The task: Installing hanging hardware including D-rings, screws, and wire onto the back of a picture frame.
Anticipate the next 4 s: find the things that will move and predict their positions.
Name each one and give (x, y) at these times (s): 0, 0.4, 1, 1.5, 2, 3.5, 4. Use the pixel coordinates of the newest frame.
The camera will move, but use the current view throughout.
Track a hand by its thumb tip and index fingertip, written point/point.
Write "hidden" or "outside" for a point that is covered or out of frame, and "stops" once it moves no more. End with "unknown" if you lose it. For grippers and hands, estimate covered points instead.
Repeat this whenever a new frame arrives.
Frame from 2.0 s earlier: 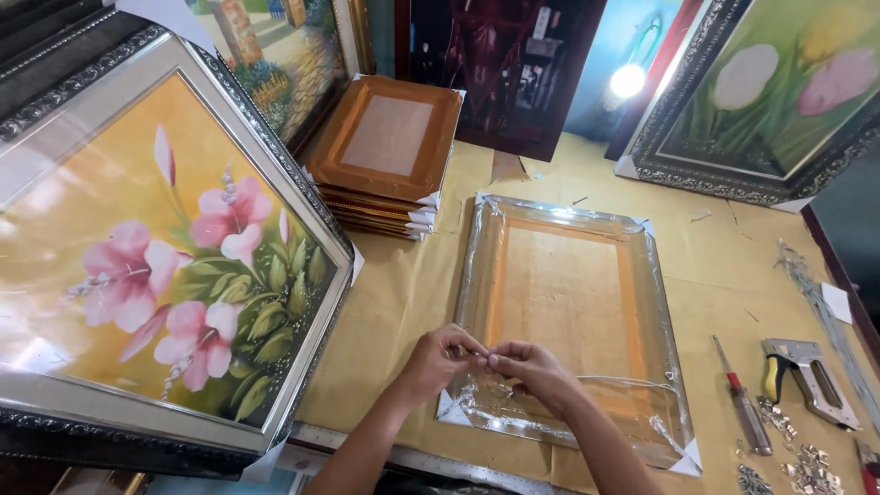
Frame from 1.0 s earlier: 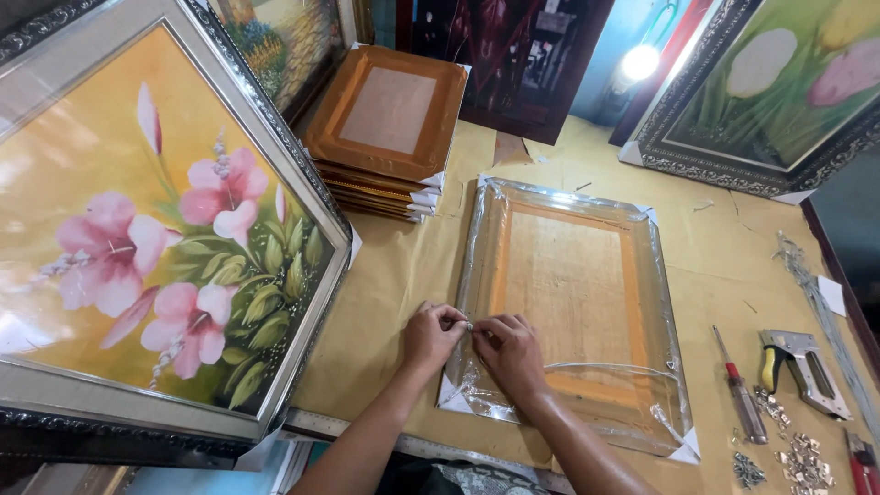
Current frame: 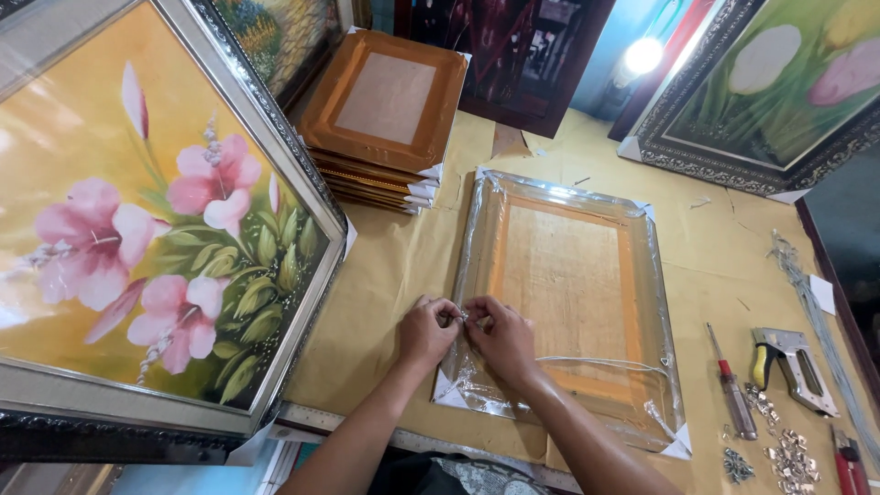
right hand: (468, 326)/(468, 309) (467, 325)/(466, 310) (468, 323)/(470, 310) (470, 325)/(468, 323) (471, 327)/(468, 321) (465, 324)/(471, 320) (471, 334)/(477, 328)

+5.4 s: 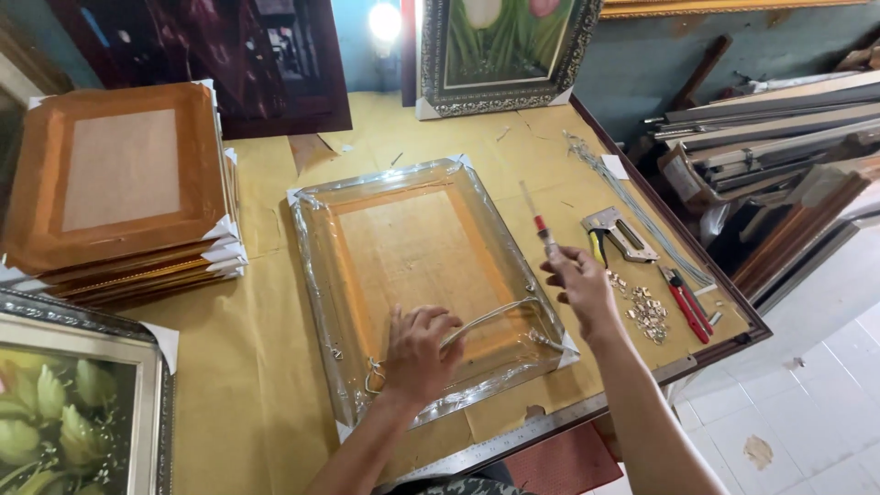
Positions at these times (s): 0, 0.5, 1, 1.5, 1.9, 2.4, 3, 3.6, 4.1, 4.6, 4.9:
red-collared screwdriver: (546, 237) (355, 304) (310, 330) (309, 334) (308, 333) (304, 336) (292, 351) (301, 343) (306, 344) (315, 334) (295, 352)
white hanging wire: (465, 329) (426, 356) stops
left hand: (465, 342)/(460, 327) (306, 358)/(302, 348) (326, 363)/(323, 353) (327, 362)/(322, 353) (324, 364)/(322, 352) (326, 365)/(322, 354) (328, 365)/(315, 349) (342, 367)/(306, 339) (337, 359)/(326, 349) stops
right hand: (549, 254)/(552, 256) (366, 290)/(373, 280) (310, 320)/(331, 310) (310, 329)/(326, 318) (311, 328)/(328, 320) (289, 316)/(335, 314) (283, 349)/(300, 331) (315, 335)/(309, 342) (303, 332)/(319, 328) (309, 315)/(333, 291) (312, 346)/(303, 348)

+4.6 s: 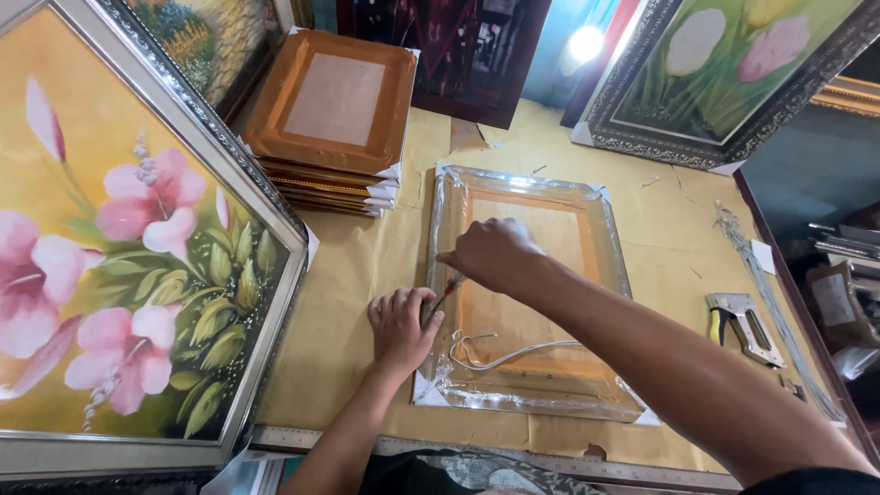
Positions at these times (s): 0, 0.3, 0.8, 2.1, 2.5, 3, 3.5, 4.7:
red-collared screwdriver: (454, 283) (445, 289) (448, 284) (526, 246) (533, 292) (527, 287) (531, 294) (531, 294)
small metal D-ring hanger: hidden hidden hidden hidden hidden hidden (523, 320) (702, 356)
left hand: (440, 314)/(430, 299) (439, 315)/(431, 303) (438, 317)/(432, 303) (434, 312)/(433, 309) (484, 307)/(484, 299) (503, 323)/(492, 312) (536, 324)/(521, 313) (715, 361)/(721, 356)
right hand: (453, 266)/(475, 256) (453, 290)/(446, 289) (448, 266)/(470, 275) (562, 242)/(562, 235) (537, 315)/(550, 298) (522, 324)/(521, 307) (528, 318)/(526, 318) (751, 386)/(745, 382)

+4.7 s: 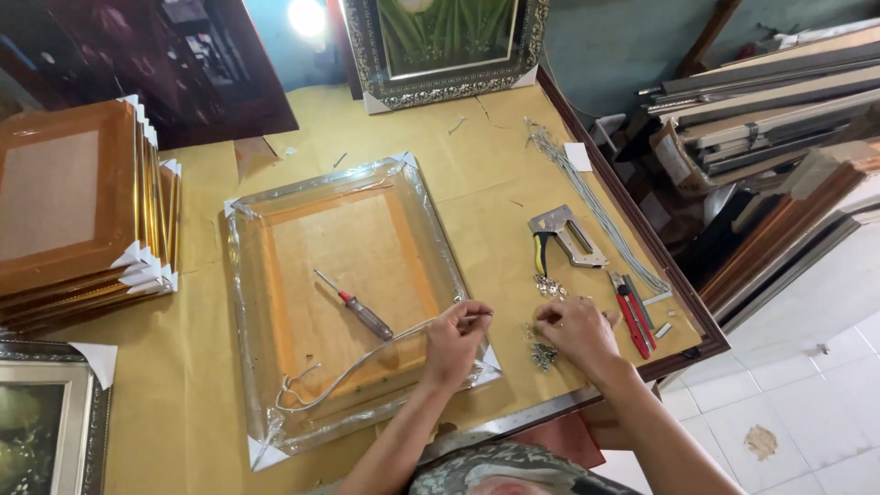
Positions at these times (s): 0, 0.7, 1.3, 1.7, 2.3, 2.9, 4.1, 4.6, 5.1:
small metal D-ring hanger: (488, 313) (515, 293) (514, 307) (511, 305) (512, 288) (528, 285) (535, 289) stops
left hand: (489, 320)/(492, 314) (517, 297)/(517, 291) (513, 311)/(517, 303) (512, 309)/(500, 293) (508, 292)/(490, 270) (522, 285)/(507, 260) (531, 290)/(515, 260) (532, 290)/(517, 263) (531, 292)/(502, 268)
right hand: (533, 326)/(535, 321) (533, 329)/(539, 336) (527, 333)/(531, 338) (521, 328)/(524, 334) (535, 283)/(526, 274) (546, 287)/(546, 278) (544, 292)/(536, 269) (541, 296)/(537, 271) (542, 296)/(556, 283)

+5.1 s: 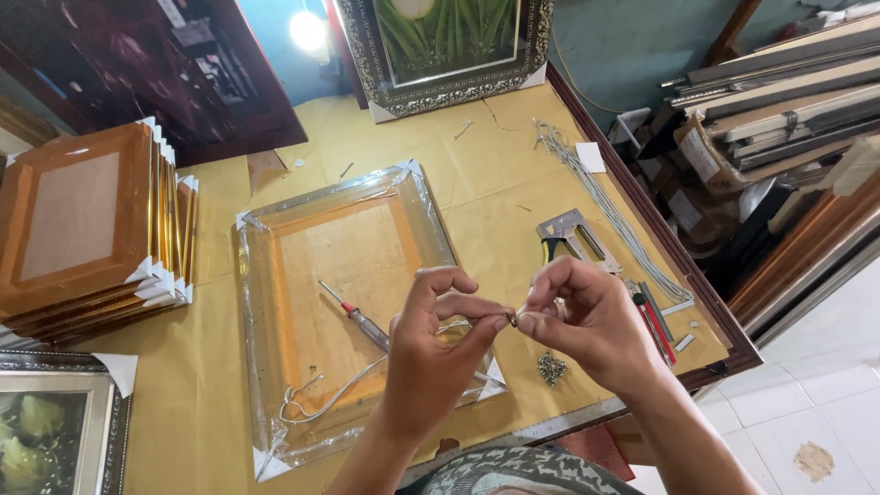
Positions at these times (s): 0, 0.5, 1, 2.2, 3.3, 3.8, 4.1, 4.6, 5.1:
small metal D-ring hanger: (512, 319) (511, 326) (515, 328) (501, 321) (437, 328) (281, 396) (240, 426) (243, 412) (271, 383)
left hand: (503, 317)/(472, 292) (502, 324)/(481, 304) (504, 329)/(476, 308) (488, 323)/(463, 294) (429, 334)/(409, 322) (273, 391)/(258, 388) (238, 433)/(229, 422) (238, 420)/(229, 404) (272, 387)/(257, 379)
right hand: (519, 320)/(534, 305) (516, 324)/(555, 315) (519, 323)/(526, 312) (512, 317)/(533, 313) (449, 334)/(442, 333) (351, 359)/(353, 366) (289, 372)/(282, 364) (298, 369)/(300, 374) (297, 382)/(292, 376)

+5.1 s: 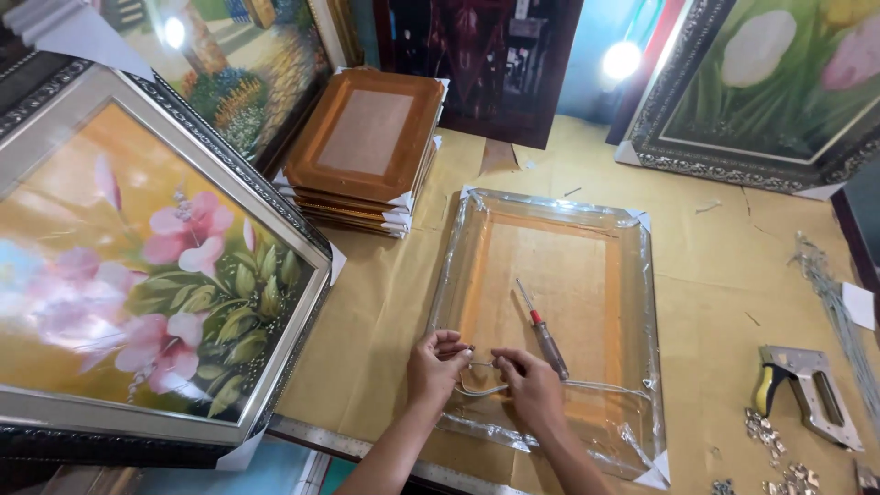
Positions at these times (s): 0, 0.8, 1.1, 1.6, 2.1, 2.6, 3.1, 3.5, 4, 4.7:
red-collared screwdriver: (542, 329) (542, 329) (542, 329) (542, 329) (542, 329) (542, 329) (520, 313) (452, 316) (444, 319) (443, 319)
small metal D-ring hanger: (472, 348) (453, 343) (451, 342) (452, 340) (444, 347) (437, 343) (426, 326) stops
left hand: (472, 352)/(460, 338) (449, 346)/(440, 332) (448, 346)/(442, 332) (444, 347)/(439, 331) (436, 353)/(429, 332) (430, 347)/(420, 330) (419, 331)/(414, 317) stops
right hand: (499, 362)/(491, 353) (458, 352)/(457, 346) (455, 350)/(453, 346) (451, 350)/(455, 336) (444, 359)/(446, 342) (441, 352)/(447, 332) (509, 330)/(529, 311) (450, 323)/(451, 311) (435, 326)/(436, 312) (434, 327)/(435, 313)

